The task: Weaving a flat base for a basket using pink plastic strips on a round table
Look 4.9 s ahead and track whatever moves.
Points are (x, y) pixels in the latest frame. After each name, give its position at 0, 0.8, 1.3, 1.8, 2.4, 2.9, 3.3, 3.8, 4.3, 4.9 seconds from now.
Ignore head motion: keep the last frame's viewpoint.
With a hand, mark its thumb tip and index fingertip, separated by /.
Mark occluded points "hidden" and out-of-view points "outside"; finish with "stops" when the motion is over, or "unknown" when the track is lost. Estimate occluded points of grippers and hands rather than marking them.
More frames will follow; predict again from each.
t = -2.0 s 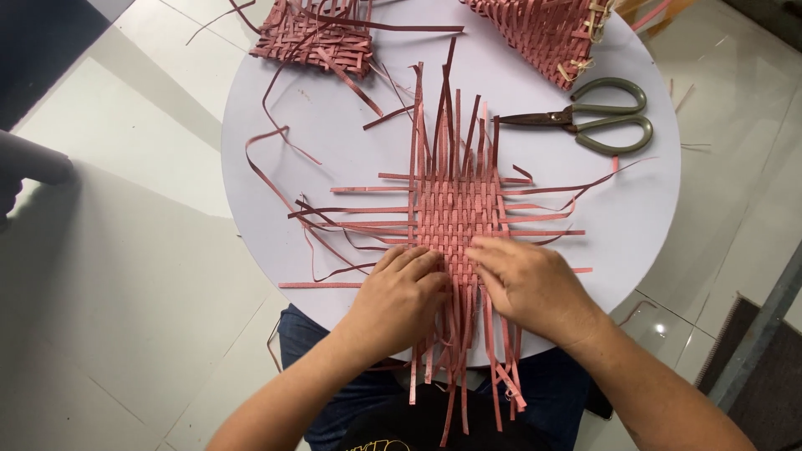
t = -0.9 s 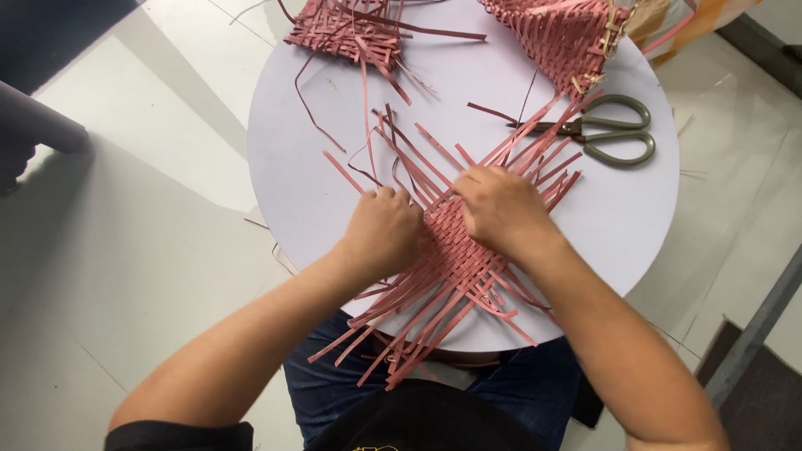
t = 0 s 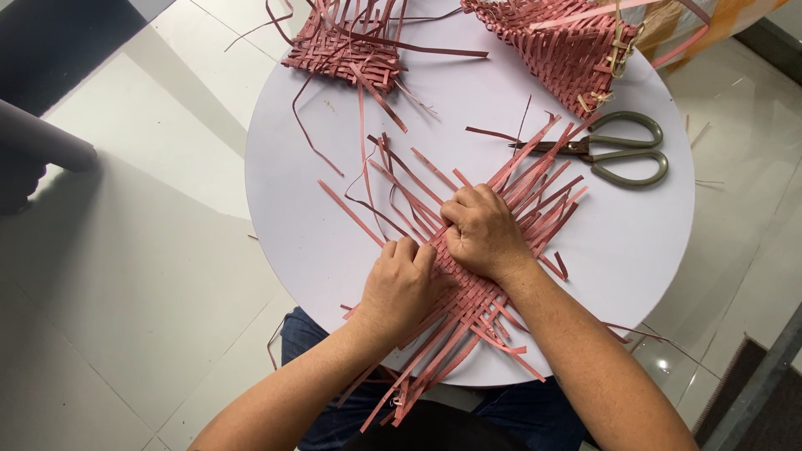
flat woven pink basket base: (474, 261) (455, 266) (472, 263) (472, 263) (472, 263) (472, 263) (472, 263) (472, 263) (472, 263) (481, 266)
long thin pink plastic strip: (271, 343) (271, 343) (271, 343) (293, 325) (96, 323) (414, 335) (592, 374) (634, 324) (606, 317) (700, 305)
left hand: (452, 286)/(424, 263) (416, 304)/(393, 278) (264, 270)/(261, 273) (300, 308)/(295, 314) (128, 334)/(135, 342) (415, 320)/(433, 321) (448, 359)/(462, 355) (534, 292)/(532, 290) (567, 296)/(552, 295) (524, 271)/(547, 244)
right hand: (458, 225)/(454, 229) (428, 254)/(418, 253) (490, 265)/(478, 260) (678, 351)/(679, 350) (583, 354)/(579, 353) (472, 311)/(448, 293) (735, 351)/(702, 349) (638, 384)/(629, 383) (605, 313)/(609, 293) (697, 297)/(687, 286)

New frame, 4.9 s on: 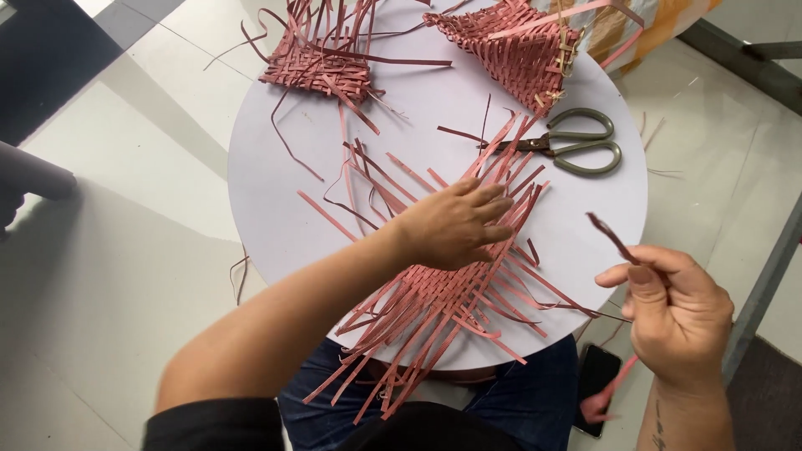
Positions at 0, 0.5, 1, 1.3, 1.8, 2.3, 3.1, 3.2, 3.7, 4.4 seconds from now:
flat woven pink basket base: (454, 257) (457, 244) stops
long thin pink plastic strip: (633, 263) (563, 305) (528, 350) (512, 350) (505, 352) (507, 355) (576, 363) (556, 324) (530, 268) (530, 256)
left hand: (493, 257)/(512, 230) (493, 242)/(495, 200) (476, 244)/(506, 235) (496, 250)/(509, 240) (507, 267)/(499, 237) (493, 270)/(502, 233) (501, 256)/(494, 241) (501, 256)/(498, 239) (503, 250)/(498, 238) (495, 197)/(493, 183)
right hand: (639, 261)/(631, 254) (544, 271)/(533, 272) (516, 346)/(510, 354) (500, 347)/(500, 352) (491, 346)/(494, 354) (497, 344)/(501, 353) (534, 297)/(527, 301) (526, 230)/(519, 241) (516, 188)/(512, 188) (518, 183)/(517, 185)

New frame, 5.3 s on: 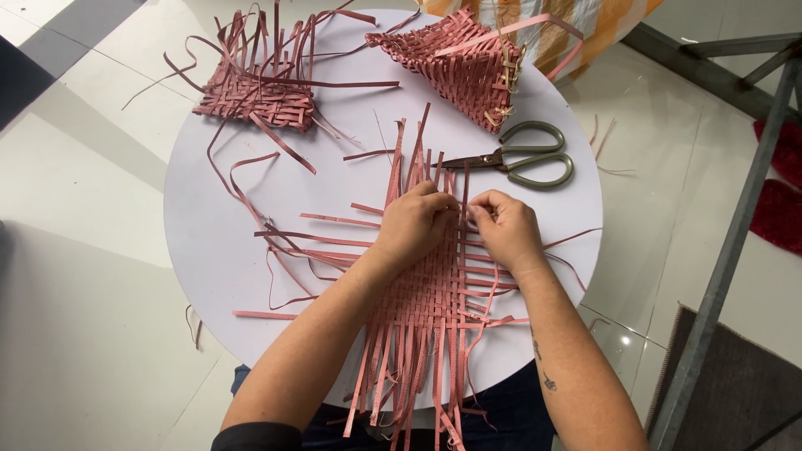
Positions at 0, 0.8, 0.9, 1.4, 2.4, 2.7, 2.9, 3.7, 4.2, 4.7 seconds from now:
left hand: (451, 214)/(454, 208) (443, 195)/(445, 194) (445, 193)/(448, 188) (453, 193)/(445, 193) (443, 191)/(437, 182) (442, 190)/(438, 181) (442, 191)/(437, 182) (449, 187)/(436, 183) (449, 193)/(443, 187) (450, 198)/(443, 185)

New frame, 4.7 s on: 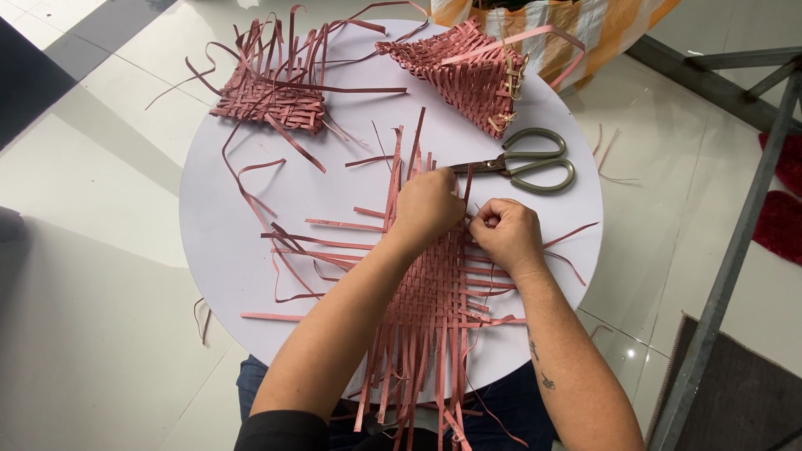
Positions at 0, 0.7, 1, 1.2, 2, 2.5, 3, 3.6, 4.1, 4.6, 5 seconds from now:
flat woven pink basket base: (427, 269) (422, 275) (421, 274) (421, 274) (418, 274) (419, 276) (415, 277) stops
long thin pink plastic strip: (489, 288) (500, 293) (498, 293) (500, 292) (495, 295) (489, 309) stops
left hand: (455, 202)/(449, 190) (443, 215)/(460, 175) (440, 217)/(460, 184) (445, 221)/(466, 183) (430, 223)/(443, 207) (427, 216)/(442, 199) (431, 218)/(439, 208) (424, 211)/(425, 207) (422, 223)/(429, 209) stops
right hand: (478, 221)/(480, 227) (476, 220)/(472, 219) (474, 218)/(470, 215) (474, 218)/(471, 216) (473, 226)/(471, 221) (457, 232)/(452, 221) (446, 220)/(442, 219) (445, 223)/(442, 221) stops

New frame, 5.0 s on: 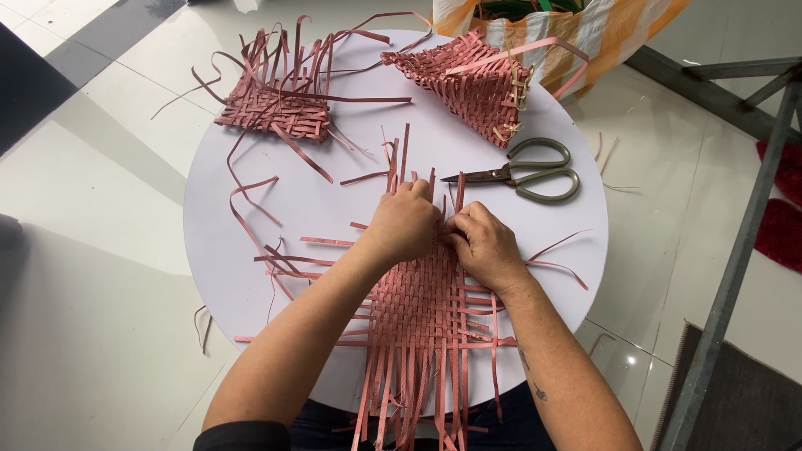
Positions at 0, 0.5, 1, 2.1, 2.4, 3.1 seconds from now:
left hand: (426, 230)/(432, 221) (425, 229)/(433, 220) (429, 232)/(432, 215) (423, 229)/(434, 223) (417, 239)/(423, 237) (415, 242)/(417, 244)

